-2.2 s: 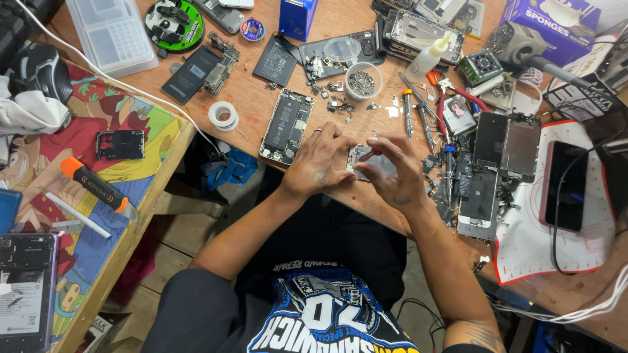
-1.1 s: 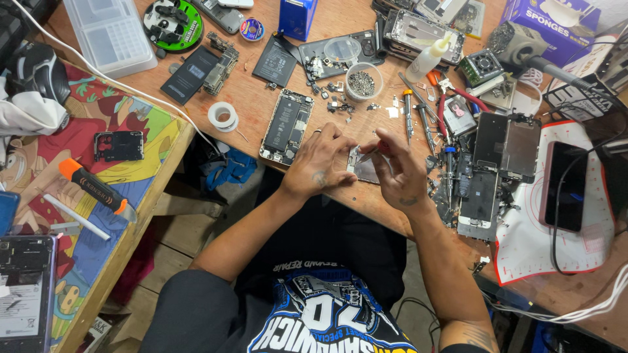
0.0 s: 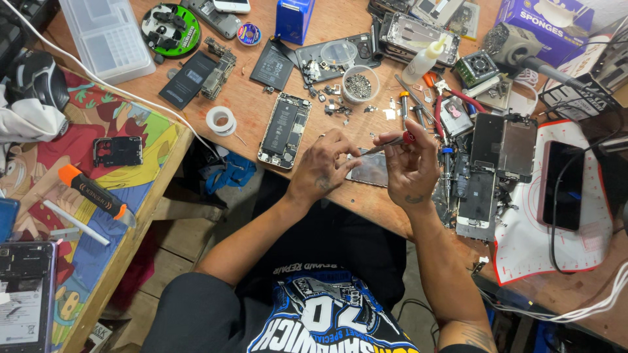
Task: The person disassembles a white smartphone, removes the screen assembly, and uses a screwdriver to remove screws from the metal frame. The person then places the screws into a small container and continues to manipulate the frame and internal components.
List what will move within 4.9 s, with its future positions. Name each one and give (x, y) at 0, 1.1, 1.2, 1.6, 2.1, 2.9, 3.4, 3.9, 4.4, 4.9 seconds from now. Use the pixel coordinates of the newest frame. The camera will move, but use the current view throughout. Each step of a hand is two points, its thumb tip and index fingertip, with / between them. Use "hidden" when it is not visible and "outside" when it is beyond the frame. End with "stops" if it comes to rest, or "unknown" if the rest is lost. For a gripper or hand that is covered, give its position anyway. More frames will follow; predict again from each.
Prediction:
red-capped precision screwdriver: (385, 146) (413, 137) (418, 135) (430, 132) (382, 148) (391, 146) (401, 142) (401, 143) (374, 152) (368, 152)
left hand: (362, 165)/(356, 155) (377, 147)/(375, 144) (377, 145)/(377, 144) (365, 106)/(364, 103) (348, 175)/(351, 152) (361, 153)/(356, 156) (367, 85)/(357, 87) (359, 128)/(360, 113) (360, 186)/(354, 142) (358, 186)/(353, 144)
right hand: (388, 147)/(409, 122) (417, 137)/(449, 116) (421, 135)/(455, 115) (437, 132)/(475, 114) (383, 148)/(403, 125) (393, 145)/(415, 123) (400, 142)/(423, 122) (399, 143)/(422, 123) (367, 158)/(381, 136) (362, 156)/(373, 134)

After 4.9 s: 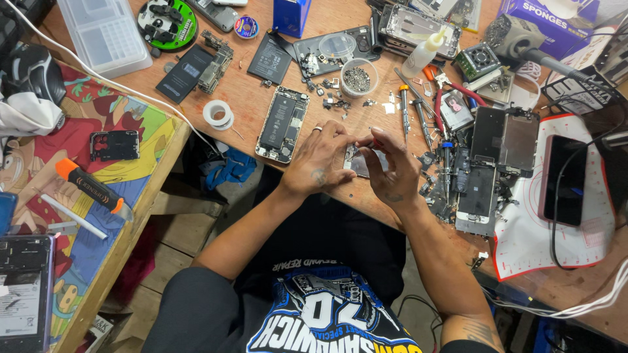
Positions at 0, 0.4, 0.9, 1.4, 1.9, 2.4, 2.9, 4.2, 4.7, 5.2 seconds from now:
red-capped precision screwdriver: (369, 147) (363, 151) (363, 150) (365, 151) (366, 151) (368, 149) (369, 145) (411, 129) (414, 132) (408, 134)
left hand: (359, 181)/(355, 139) (359, 183)/(353, 140) (361, 182)/(358, 141) (359, 181)/(355, 140) (361, 183)/(354, 141) (363, 181)/(355, 139) (365, 182)/(356, 139) (361, 81)/(364, 74) (359, 159)/(359, 137) (356, 168)/(352, 151)
right hand: (364, 151)/(374, 129) (351, 156)/(362, 137) (354, 155)/(357, 133) (357, 162)/(366, 140) (365, 156)/(371, 131) (361, 157)/(370, 134) (367, 152)/(381, 124) (410, 130)/(444, 108) (412, 131)/(445, 103) (406, 131)/(433, 103)

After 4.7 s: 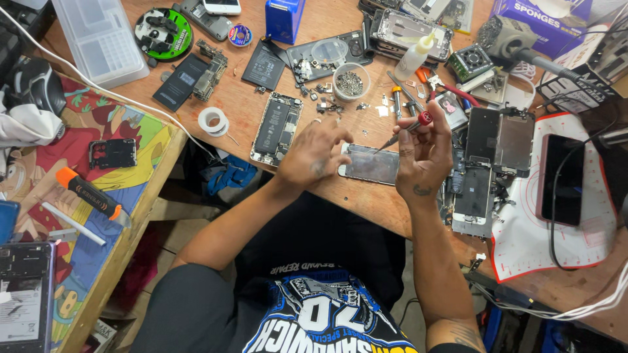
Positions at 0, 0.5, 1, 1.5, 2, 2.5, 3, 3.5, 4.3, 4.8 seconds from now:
red-capped precision screwdriver: (403, 132) (397, 135) (397, 135) (398, 135) (398, 134) (418, 127) (431, 125) (428, 130) (422, 128) (406, 132)
white phone screen assembly: (372, 165) (370, 164) (372, 163) (372, 163) (372, 163) (372, 163) (379, 163) (377, 162) (353, 151) (346, 149)
left hand: (350, 160)/(349, 139) (348, 169)/(344, 153) (344, 146)/(342, 142) (355, 106)/(355, 106) (347, 100)/(347, 100) (383, 121)/(383, 119) (369, 180)/(368, 134) (358, 184)/(355, 136) (339, 168)/(333, 125) (329, 171)/(320, 127)
right hand: (402, 131)/(433, 102) (395, 131)/(421, 104) (395, 132)/(422, 105) (397, 130)/(424, 103) (396, 131)/(424, 104) (419, 122)/(451, 97) (431, 120)/(467, 95) (432, 118)/(444, 96) (405, 127)/(411, 113) (393, 136)/(392, 133)

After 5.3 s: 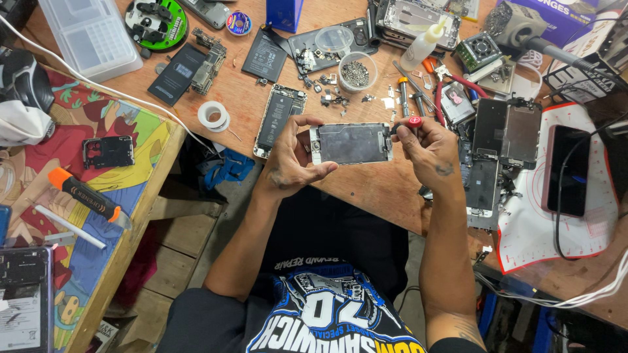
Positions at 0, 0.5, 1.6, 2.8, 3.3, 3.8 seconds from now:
red-capped precision screwdriver: (412, 125) (411, 131) (436, 130) (388, 135) stops
white phone screen assembly: (351, 144) (363, 163) (359, 177) stops
left hand: (335, 168)/(319, 122) (352, 179)/(341, 144) (356, 143)/(356, 136) (362, 148)/(358, 141) stops
right hand: (400, 128)/(397, 123) (389, 139)/(392, 129) (421, 118)/(410, 118) (374, 137)/(394, 108) (380, 138)/(391, 112) (381, 134)/(392, 114)

